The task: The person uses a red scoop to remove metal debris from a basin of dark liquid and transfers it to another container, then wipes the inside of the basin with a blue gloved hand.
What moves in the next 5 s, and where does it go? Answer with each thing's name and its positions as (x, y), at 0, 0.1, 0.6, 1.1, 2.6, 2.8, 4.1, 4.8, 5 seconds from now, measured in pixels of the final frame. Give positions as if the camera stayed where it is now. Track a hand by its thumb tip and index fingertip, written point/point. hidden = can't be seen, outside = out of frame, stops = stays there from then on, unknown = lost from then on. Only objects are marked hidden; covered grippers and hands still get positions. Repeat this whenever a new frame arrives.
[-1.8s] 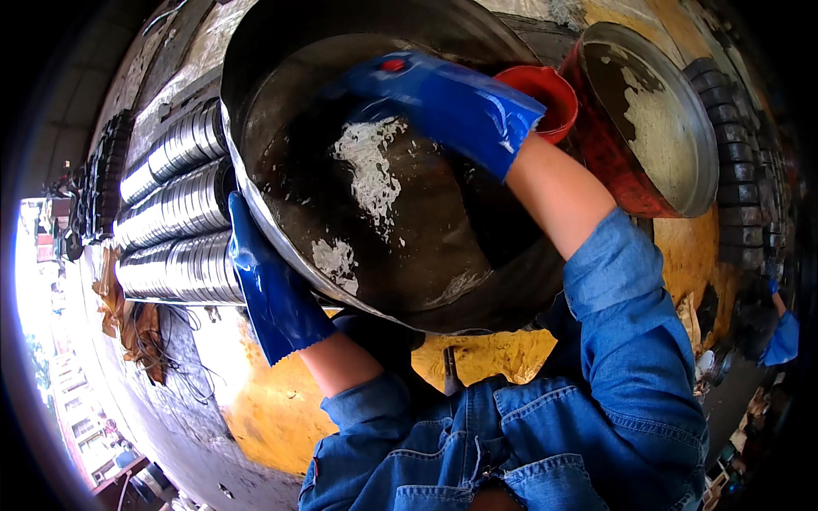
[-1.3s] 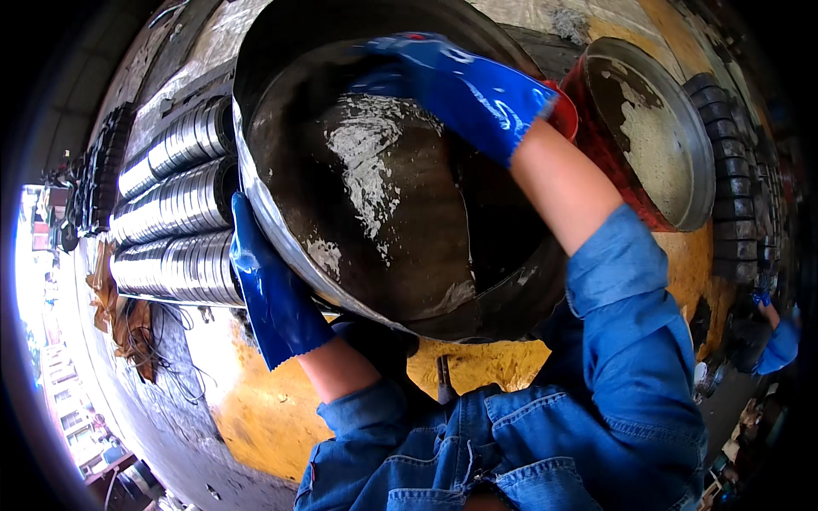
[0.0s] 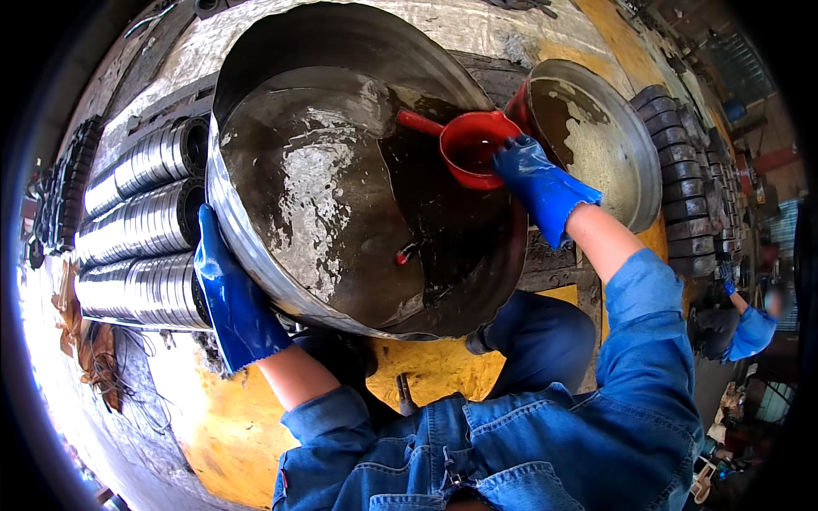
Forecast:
red plastic scoop: (479, 149) (485, 159) (456, 211) (443, 222) (454, 168) (450, 168) (638, 170) (516, 93) (443, 104)
left hand: (200, 210)/(235, 201) (202, 208)/(235, 200) (202, 210)/(233, 201) (201, 209)/(231, 202) (196, 196)/(232, 194) (197, 194)/(231, 195) (200, 198)/(227, 188) (200, 201)/(230, 192) (196, 204)/(222, 195)
right hand: (501, 170)/(493, 155) (492, 189)/(494, 182) (493, 150)/(472, 134) (510, 184)/(505, 176) (505, 208)/(509, 206) (494, 217)/(495, 217) (642, 204)/(650, 201) (558, 152)/(557, 144) (496, 128)/(494, 117)

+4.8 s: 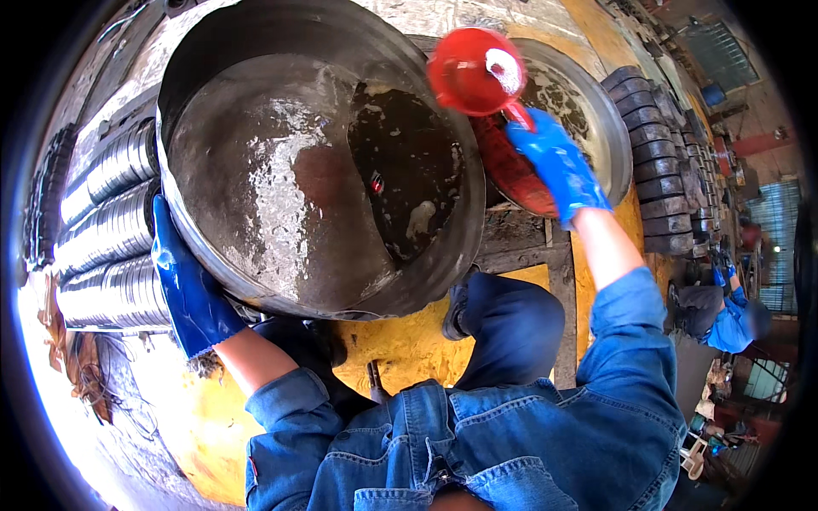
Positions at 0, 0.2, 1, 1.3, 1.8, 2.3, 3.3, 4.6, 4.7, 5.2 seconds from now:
red plastic scoop: (477, 73) (403, 86) (429, 165) (437, 150) (566, 123) (617, 155) (401, 97) (540, 108) (563, 115) (614, 153)
right hand: (520, 130)/(521, 123) (458, 108)/(457, 98) (472, 196)/(469, 196) (488, 194)/(480, 197) (587, 167)/(573, 162) (617, 193)/(626, 183) (456, 117)/(452, 104) (581, 161)/(565, 152) (589, 157)/(580, 151) (616, 186)/(617, 184)

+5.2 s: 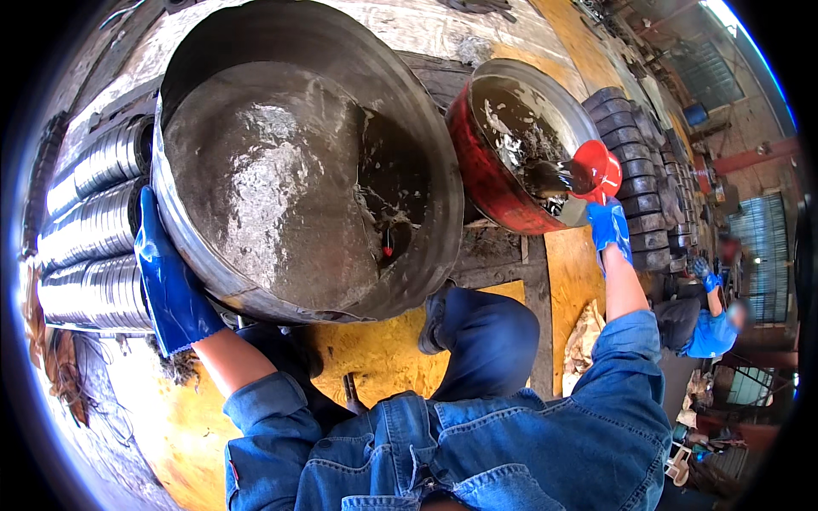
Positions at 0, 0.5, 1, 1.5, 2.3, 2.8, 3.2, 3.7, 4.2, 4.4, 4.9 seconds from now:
large metal basin: (307, 162) (311, 165) (302, 176) (300, 177) (305, 163) (313, 160) (317, 160) (303, 172) (301, 173) (303, 172) (313, 161)
red plastic scoop: (594, 171) (595, 141) (382, 106) (411, 168) (510, 135) (588, 170) (610, 174) (392, 102) (410, 168) (411, 195) (461, 160)
left hand: (147, 191)/(175, 183) (151, 190)/(175, 182) (149, 193)/(175, 185) (150, 190)/(178, 186) (148, 193)/(169, 184) (147, 197)/(170, 184) (162, 205)/(164, 183) (149, 192)/(175, 184) stops
right hand: (595, 203)/(596, 201) (593, 192)/(599, 177) (418, 122)/(429, 124) (462, 204)/(454, 182) (555, 191)/(538, 184) (582, 199)/(582, 193) (603, 212)/(611, 195) (440, 142)/(435, 119) (458, 207)/(451, 186) (463, 221)/(455, 210) (520, 209)/(500, 210)

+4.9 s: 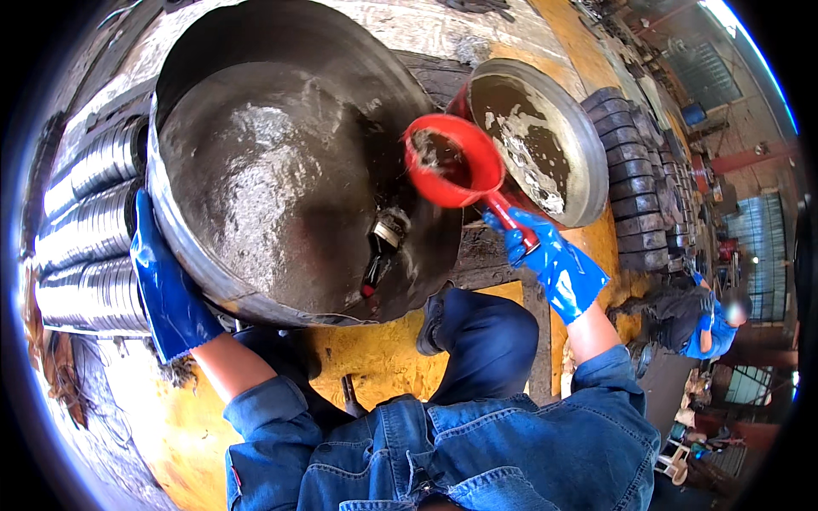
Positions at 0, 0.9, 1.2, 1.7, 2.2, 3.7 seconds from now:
large metal basin: (304, 164) (300, 166) (311, 168) (297, 182) (291, 187) (337, 172)
red plastic scoop: (452, 160) (576, 165) (566, 191) (567, 180) stops
black brush with red tip: (383, 245) (383, 245) (383, 245) (382, 244) (376, 238) (470, 223)
left hand: (141, 202)/(164, 188) (141, 194)/(170, 189) (140, 196)/(170, 189) (140, 195)/(167, 186) (141, 196)/(169, 189) (156, 163)/(164, 128)
right hand: (513, 208)/(493, 209) (588, 218)/(599, 201) (588, 213)/(596, 209) (398, 227)/(398, 227) (401, 241)/(401, 239) (449, 206)/(446, 210)

